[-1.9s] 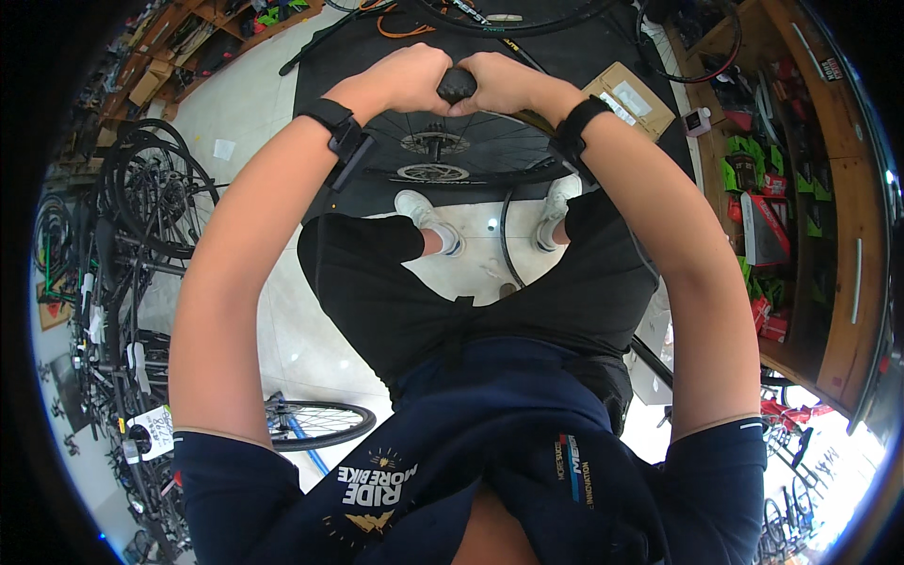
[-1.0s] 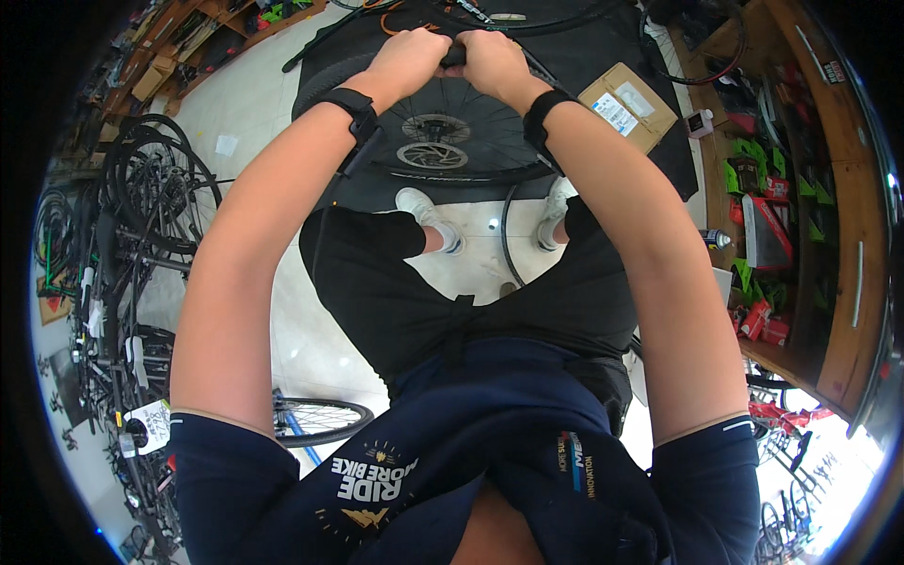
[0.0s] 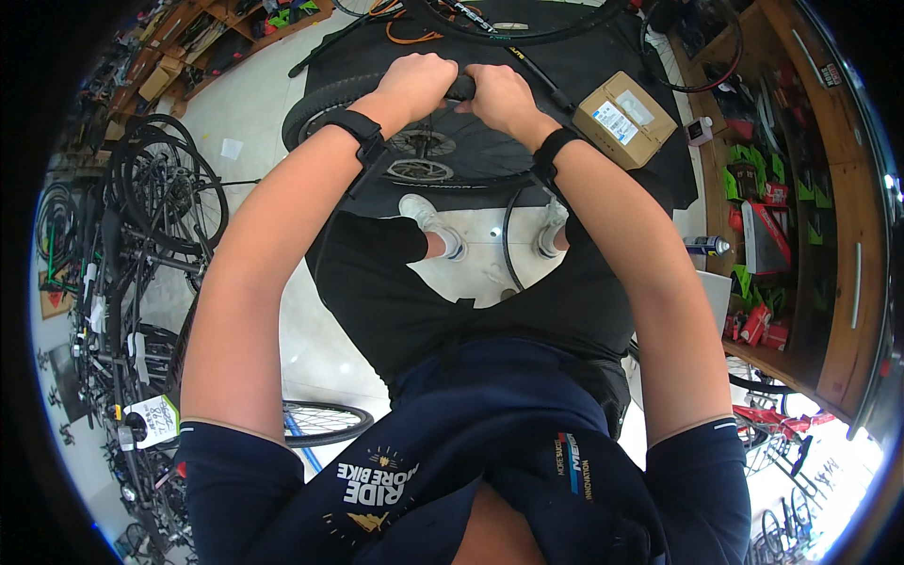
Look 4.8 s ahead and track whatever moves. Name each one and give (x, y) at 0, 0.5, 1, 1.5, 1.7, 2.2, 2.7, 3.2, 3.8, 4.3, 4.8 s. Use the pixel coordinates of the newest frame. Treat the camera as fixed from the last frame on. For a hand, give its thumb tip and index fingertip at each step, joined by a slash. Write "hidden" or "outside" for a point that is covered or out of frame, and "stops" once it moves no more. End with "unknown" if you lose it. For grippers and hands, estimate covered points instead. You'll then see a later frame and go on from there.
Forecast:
bicycle rear wheel with knobby black tire: (421, 144) (424, 142) (424, 155) (422, 161) (425, 156) (421, 165) (441, 157) (467, 124) (466, 125) (474, 124) (485, 128)
left hand: (436, 99)/(439, 78) (444, 89)/(445, 72) (437, 141)/(440, 112) (429, 157)/(434, 126) (432, 138)/(427, 89) (335, 119)/(356, 132) (376, 103)/(379, 106) (442, 61)/(441, 66) (406, 96)/(391, 80) (433, 96)/(408, 72) (459, 108)/(433, 83)
right hand: (461, 107)/(470, 86) (467, 99)/(478, 83) (468, 148)/(478, 122) (462, 164)/(469, 137) (458, 159)/(471, 131) (440, 160)/(453, 130) (500, 189)/(507, 152) (497, 242)/(506, 205) (611, 153)/(603, 153) (613, 153)/(603, 153) (607, 159)/(599, 163)

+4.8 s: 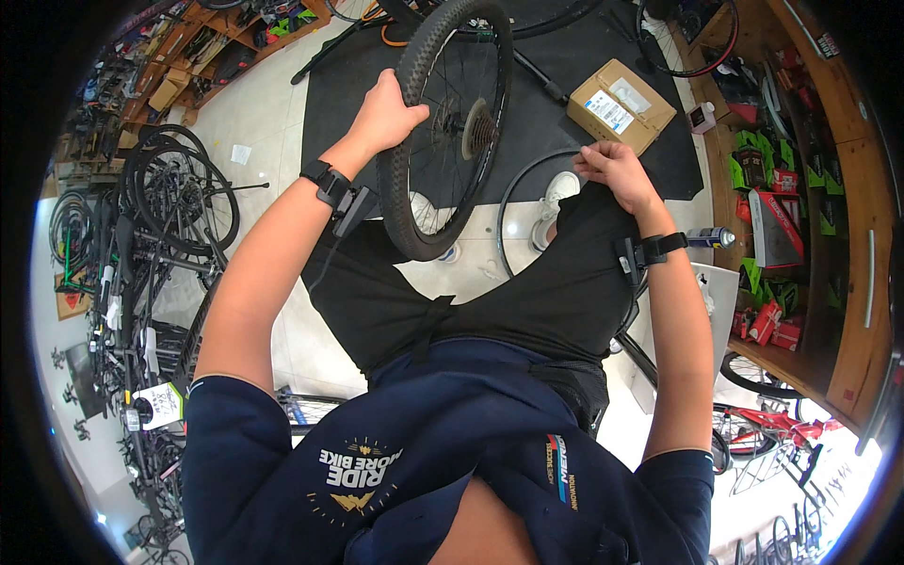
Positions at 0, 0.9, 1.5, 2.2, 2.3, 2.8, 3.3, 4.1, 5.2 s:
bicycle rear wheel with knobby black tire: (452, 124) (466, 113) (457, 154) (463, 114) (462, 107) (472, 83) (470, 82) (473, 115) (481, 132)
left hand: (423, 107)/(399, 86) (438, 150)/(434, 151) (450, 108)/(414, 74) (440, 75)/(418, 39) (426, 82)/(408, 47) (417, 84)/(401, 44) (432, 91)/(419, 45) (431, 71)/(424, 37) (444, 71)/(444, 39)
right hand: (583, 147)/(577, 152) (577, 149)/(575, 153) (578, 125)/(591, 128) (479, 218)/(482, 218) (475, 225)/(477, 224) (468, 229)/(468, 232) (470, 228)/(469, 230) (499, 208)/(503, 205) (740, 456)/(704, 475)

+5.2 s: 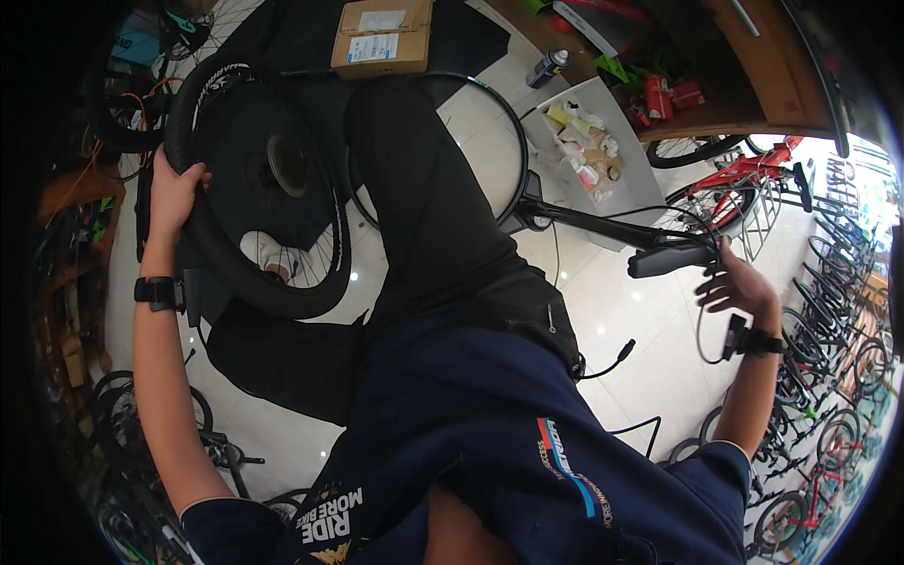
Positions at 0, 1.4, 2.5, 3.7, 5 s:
bicycle rear wheel with knobby black tire: (268, 172) (274, 170) (251, 207) (248, 192) (250, 197)
black floor pump with hose: (607, 227) (607, 227) (636, 296) (469, 69) (488, 51)
left hand: (199, 162)/(182, 139) (198, 158)/(177, 134) (199, 177)/(167, 157) (188, 191)/(163, 166) (195, 181)/(163, 160)
right hand: (726, 231)/(708, 269) (661, 349)/(672, 340) (807, 183)/(792, 199) outside (476, 10)/(450, 2)

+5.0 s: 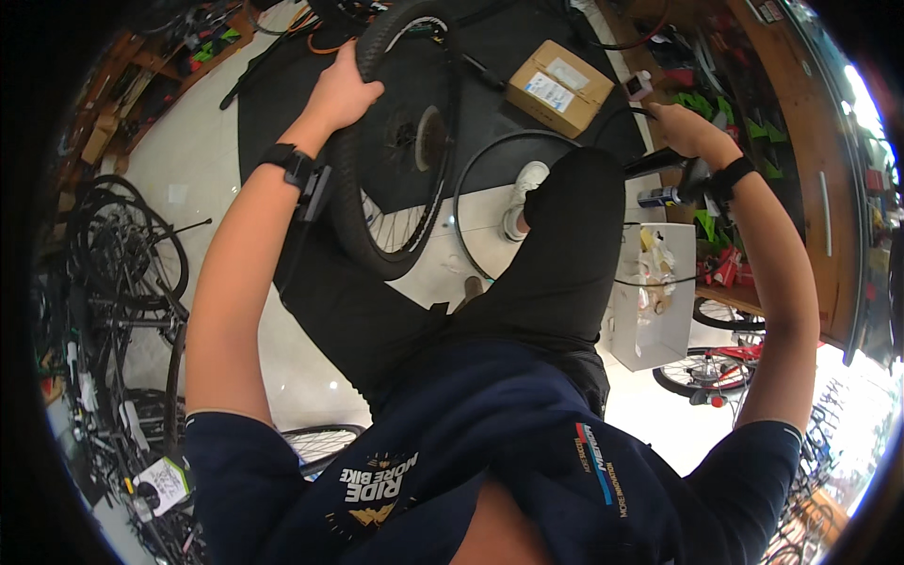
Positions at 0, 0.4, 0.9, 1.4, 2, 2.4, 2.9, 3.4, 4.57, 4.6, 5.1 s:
bicycle rear wheel with knobby black tire: (407, 138) (398, 140) (402, 136) (410, 137) (406, 144) (414, 135) (408, 133) (390, 96) (396, 83) (397, 82) (410, 80)
black floor pump with hose: (650, 164) (642, 171) (646, 165) (657, 127) (684, 153) (620, 147) (653, 184) (645, 184) (629, 180) (630, 179) (633, 188)
left hand: (373, 85)/(354, 42) (382, 85)/(358, 44) (381, 85)/(356, 47) (390, 86)/(363, 45) (374, 130)/(364, 118) (401, 79)/(393, 97) (396, 96)/(390, 110) (389, 61)/(384, 77) (386, 79)/(380, 89) stops
right hand: (665, 130)/(650, 111) (634, 108)/(635, 91) (601, 14)/(606, 36) unknown

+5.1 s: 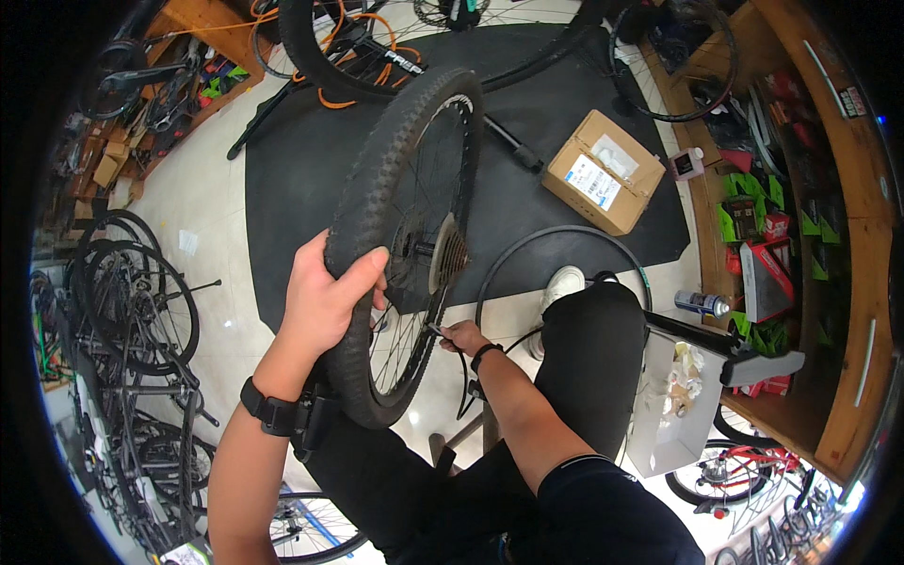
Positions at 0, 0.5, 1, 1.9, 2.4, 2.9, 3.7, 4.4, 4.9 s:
bicycle rear wheel with knobby black tire: (418, 249) (424, 281) (434, 302) (428, 288) (409, 300) (398, 295) (399, 286) stops
black floor pump with hose: (678, 331) (701, 355) (695, 341) (733, 378) (693, 337) (688, 328) (692, 329) (721, 363) (691, 332)
left hand: (385, 249)/(377, 255) (401, 232)/(389, 238) (427, 224)/(394, 190) (402, 222)/(374, 188) (381, 228)/(330, 205) (340, 251)/(303, 231) (339, 322)/(286, 283) (338, 312)/(295, 273) (339, 314)/(297, 283)
right hand: (438, 327)/(439, 337) (455, 311)/(470, 298) (731, 367)/(750, 308) (804, 374)/(809, 375) (744, 324)/(752, 336) (740, 308)/(752, 320) (737, 315)/(745, 325) (809, 348)/(819, 337) (736, 318)/(752, 308)

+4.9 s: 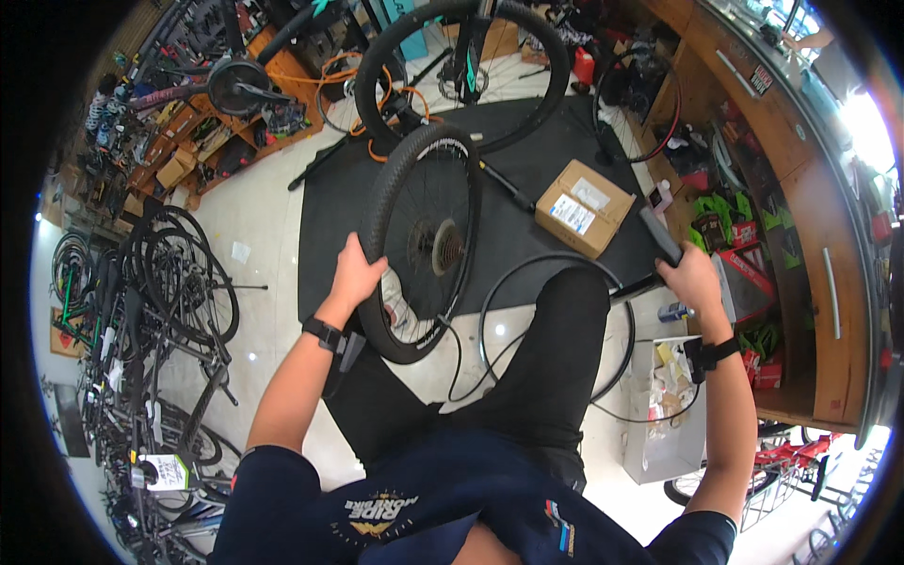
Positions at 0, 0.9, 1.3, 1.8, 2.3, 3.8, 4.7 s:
black floor pump with hose: (636, 290) (641, 290) (640, 291) (656, 288) (639, 291) (650, 279) (651, 281)
left hand: (384, 256)/(361, 236) (385, 262)/(358, 233) (398, 252)/(372, 225) (395, 255)/(371, 228) (400, 244)/(380, 222) (401, 235)/(380, 222) (390, 232)/(370, 219)
right hand: (662, 263)/(681, 260) (670, 259)/(690, 252) (665, 261)/(687, 253) (700, 244)/(718, 233) (665, 258)/(684, 245) (723, 205)/(735, 189) (739, 200)/(751, 181)

